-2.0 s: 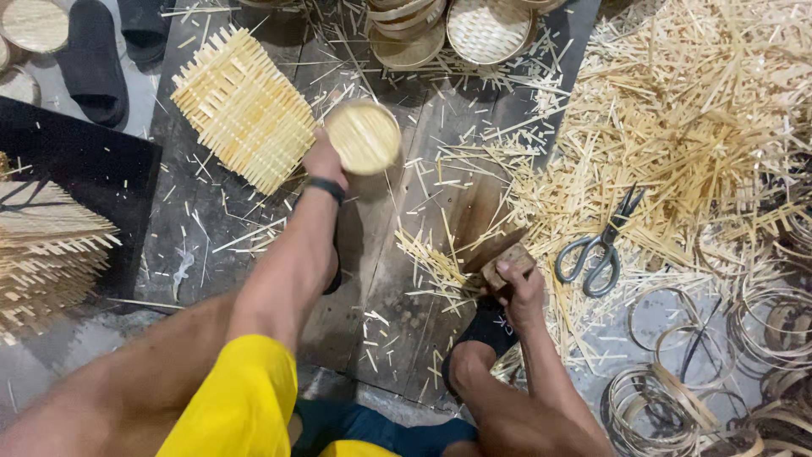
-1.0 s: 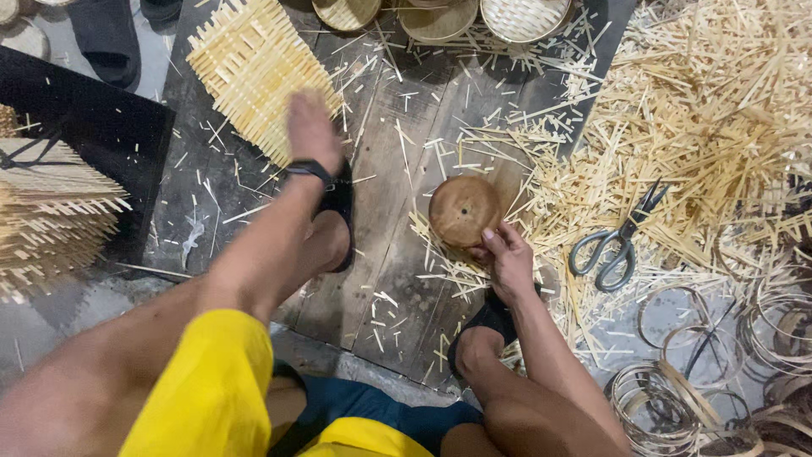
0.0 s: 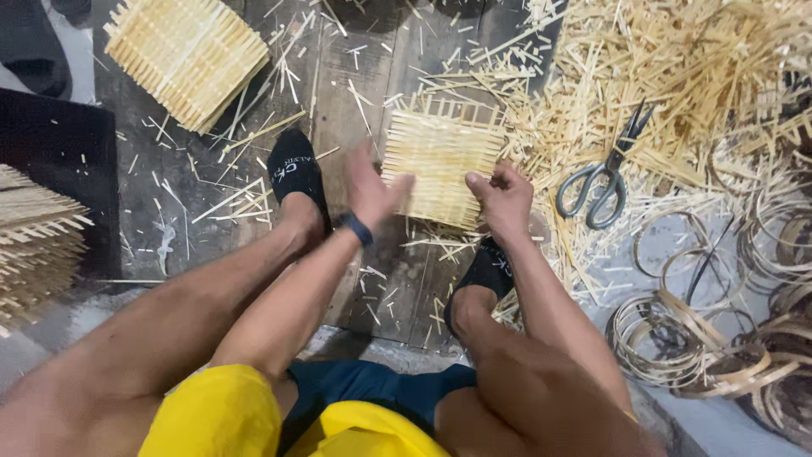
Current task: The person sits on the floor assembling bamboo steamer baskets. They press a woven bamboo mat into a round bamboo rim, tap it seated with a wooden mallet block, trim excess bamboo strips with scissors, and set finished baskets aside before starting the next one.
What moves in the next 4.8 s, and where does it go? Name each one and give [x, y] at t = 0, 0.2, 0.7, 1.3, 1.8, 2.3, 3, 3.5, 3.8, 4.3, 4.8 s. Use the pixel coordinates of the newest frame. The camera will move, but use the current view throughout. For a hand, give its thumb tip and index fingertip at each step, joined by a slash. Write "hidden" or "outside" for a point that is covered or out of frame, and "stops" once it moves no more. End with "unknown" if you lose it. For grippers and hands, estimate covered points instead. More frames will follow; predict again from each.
thin bamboo rim: hidden hidden hidden [585, 199] [530, 296] [472, 141] [458, 165] [442, 170] [442, 167] [443, 170] [444, 176]
left hand: [413, 190]/[403, 161] [404, 171]/[398, 158] [344, 153]/[331, 139] [558, 195]/[560, 179] [480, 111]/[473, 187] [402, 81]/[411, 110] [417, 104]/[403, 130] [403, 153]/[401, 146] [403, 150]/[401, 144] [406, 156]/[399, 147] [411, 151]/[404, 148]
right hand: [470, 178]/[476, 173] [470, 179]/[475, 173] [621, 246]/[640, 246] [600, 220]/[612, 203] [513, 182]/[511, 174] [581, 118]/[529, 144] [526, 138]/[516, 169] [484, 167]/[490, 158] stops

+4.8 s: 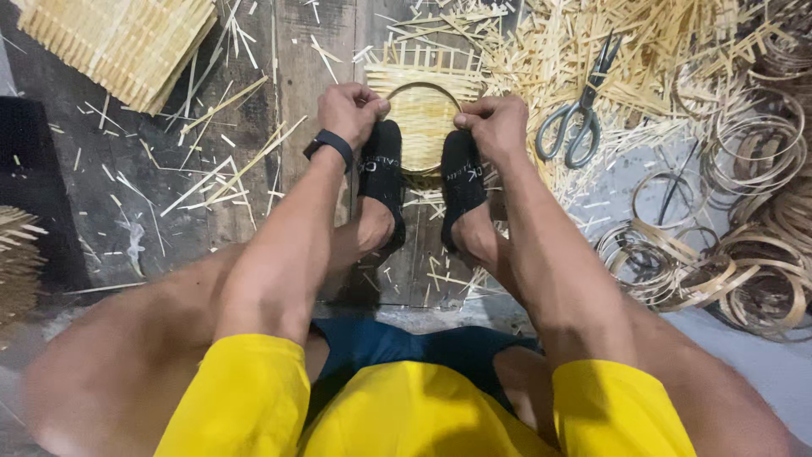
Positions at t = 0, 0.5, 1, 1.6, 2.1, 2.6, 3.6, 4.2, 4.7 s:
round wooden block with handle: hidden hidden hidden hidden [445, 92] [428, 127] [445, 116] [449, 124] [455, 132]
woven bamboo mat: [422, 114] [433, 119] [429, 121] [424, 119] [444, 124] [466, 130] [478, 108] [479, 115] [481, 122]
thin bamboo rim: [421, 127] [427, 132] [425, 133] [420, 127] [423, 128] [426, 129] [445, 116] [448, 123] [453, 130]
large metal scissors: [584, 104] [584, 104] [584, 104] [584, 104] [584, 104] [574, 116] [550, 160] [514, 132] [503, 124]
left hand: [384, 104]/[375, 102] [434, 88]/[432, 81] [434, 83]/[426, 85] [394, 86]/[390, 88] [427, 105]/[427, 86] [429, 155]/[421, 113] [448, 144]/[468, 98] [448, 153]/[474, 111] [452, 155]/[480, 127]
right hand: [460, 116]/[466, 105] [412, 167]/[411, 183] [456, 106]/[462, 118] [478, 40]/[474, 63] [665, 127]/[673, 127] [553, 157]/[561, 146] [529, 169]/[550, 174] [523, 156]/[548, 143] [523, 146]/[546, 135]

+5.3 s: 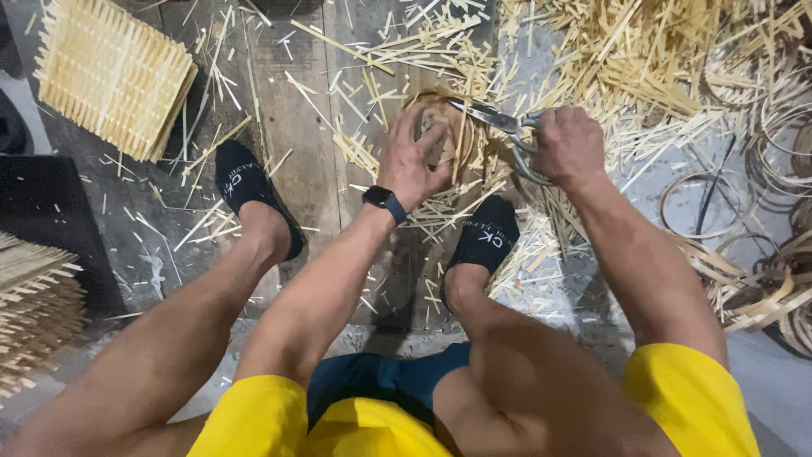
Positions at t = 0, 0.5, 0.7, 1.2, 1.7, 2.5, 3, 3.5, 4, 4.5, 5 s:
round wooden block with handle: [438, 136] [440, 138] [433, 131] [442, 140] [433, 135] [439, 138] [441, 137] [451, 173] [452, 152] [444, 158] [456, 161]
woven bamboo mat: [436, 137] [438, 138] [430, 132] [437, 142] [430, 135] [437, 138] [438, 137] [452, 163] [446, 165] [440, 161] hidden
thin bamboo rim: [435, 136] [437, 137] [429, 130] [435, 140] [429, 133] [437, 136] [438, 136] [450, 163] [446, 163] [440, 159] hidden
large metal scissors: [509, 126] [504, 126] [516, 129] [498, 123] [500, 123] [495, 120] [556, 99] [581, 110] stops
left hand: [443, 164]/[445, 122] [434, 171]/[449, 130] [440, 157]/[425, 105] [426, 158]/[450, 117] [445, 168]/[456, 133] [444, 167]/[445, 122] [447, 169]/[442, 113] [445, 132]/[442, 122] [423, 135]/[424, 136] [418, 168]/[421, 169] [443, 127]/[441, 125]
right hand: [536, 140]/[550, 126] [531, 148]/[552, 138] [531, 148]/[560, 136] [517, 149]/[546, 126] [519, 148]/[545, 134] [521, 148]/[543, 130] [567, 140]/[594, 137] [481, 160]/[485, 156] [485, 165]/[479, 172] [473, 169]/[476, 178] [443, 167]/[447, 162]

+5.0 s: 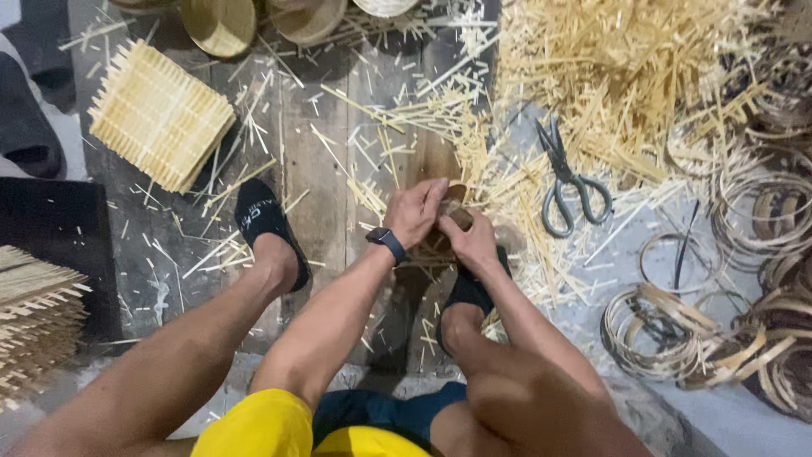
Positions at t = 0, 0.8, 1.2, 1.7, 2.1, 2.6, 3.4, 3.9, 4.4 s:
round wooden block with handle: [454, 215] [479, 212] [439, 204] [428, 199] [430, 199] hidden hidden hidden hidden
woven bamboo mat: [161, 117] [161, 117] [161, 117] [161, 117] [140, 93] [420, 197] [407, 212] [426, 215] [426, 215]
left hand: [444, 184]/[443, 182] outside [427, 173]/[431, 182] [252, 144]/[223, 109] [157, 132]/[161, 129] [409, 251]/[422, 231] [367, 215]/[355, 196] [349, 178]/[337, 160] [426, 215]/[438, 223]
right hand: [443, 219]/[445, 214] [501, 212]/[490, 205] [479, 193]/[459, 202] [462, 195]/[459, 208] [549, 178]/[554, 178] [469, 202]/[472, 195] [544, 219]/[553, 214] [615, 221]/[619, 215] [465, 246]/[480, 230]

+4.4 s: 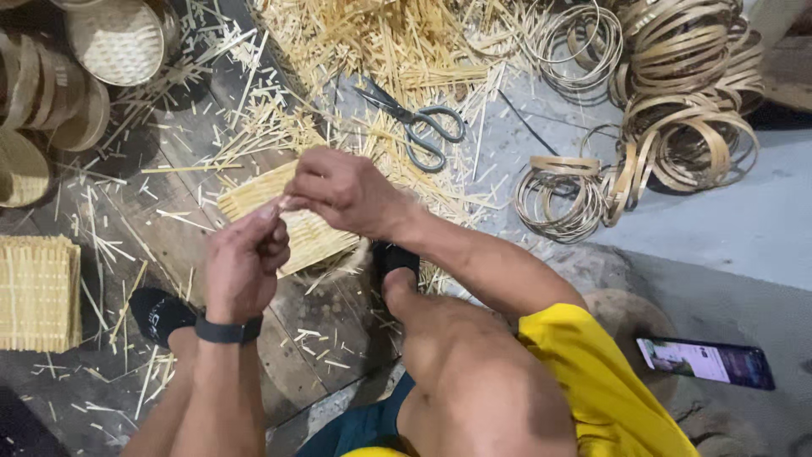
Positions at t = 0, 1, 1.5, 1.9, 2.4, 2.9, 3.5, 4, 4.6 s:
woven bamboo mat: [294, 222] [294, 222] [294, 222] [294, 222] [294, 222] [294, 222] [294, 222] [280, 197] [289, 205]
thin bamboo rim: [285, 203] [272, 199] [303, 212] [275, 189] [303, 198] [299, 201] [304, 199] [304, 203] [309, 207]
left hand: [261, 204]/[282, 205] [192, 183]/[226, 169] [243, 169]/[237, 195] [209, 174]/[219, 185] [267, 207]/[259, 204] [264, 210]/[255, 209] [270, 209]/[261, 207] [278, 179]/[273, 172] [288, 171]/[286, 166]
right hand: [290, 207]/[291, 185] [325, 142]/[308, 162] [292, 147]/[331, 171] [304, 159]/[313, 164] [326, 173]/[328, 162] [323, 178]/[325, 168] [328, 175]/[332, 165] [324, 210]/[332, 221] [322, 236]/[328, 244]

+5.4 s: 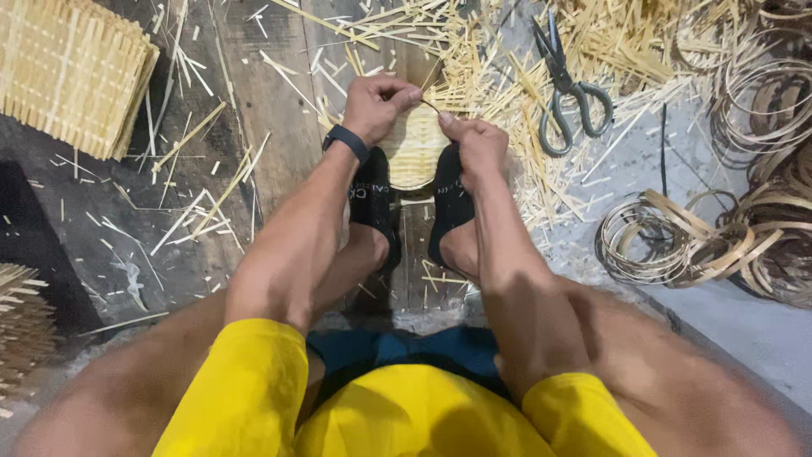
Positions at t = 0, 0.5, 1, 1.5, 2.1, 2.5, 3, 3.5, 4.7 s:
round wooden block with handle: hidden hidden hidden [400, 117] [429, 100] [429, 98] [428, 101] [431, 111] [418, 109]
large metal scissors: [563, 85] [563, 85] [563, 85] [568, 80] [556, 137] [497, 109] [504, 105] [502, 100] [492, 100]
woven bamboo mat: [412, 146] [403, 146] [411, 137] [403, 128] [426, 102] [429, 99] [425, 103] [427, 114] [418, 110]
thin bamboo rim: [412, 145] [398, 140] [410, 135] [400, 123] [422, 101] [425, 98] [421, 103] [423, 113] [416, 109]
left hand: [419, 91]/[418, 91] [366, 112]/[355, 110] [398, 109]/[379, 70] [382, 160]/[390, 139] [439, 136]/[418, 59] [443, 121]/[405, 69] [422, 126]/[411, 73] [434, 137]/[439, 85] [439, 137]/[419, 84]
right hand: [442, 116]/[448, 128] [379, 92]/[395, 93] [499, 28]/[501, 21] [557, 121]/[577, 104] [523, 153]/[538, 146] [503, 129]/[528, 117] [512, 124]/[533, 107] [511, 127]/[536, 111] [508, 124]/[524, 105]

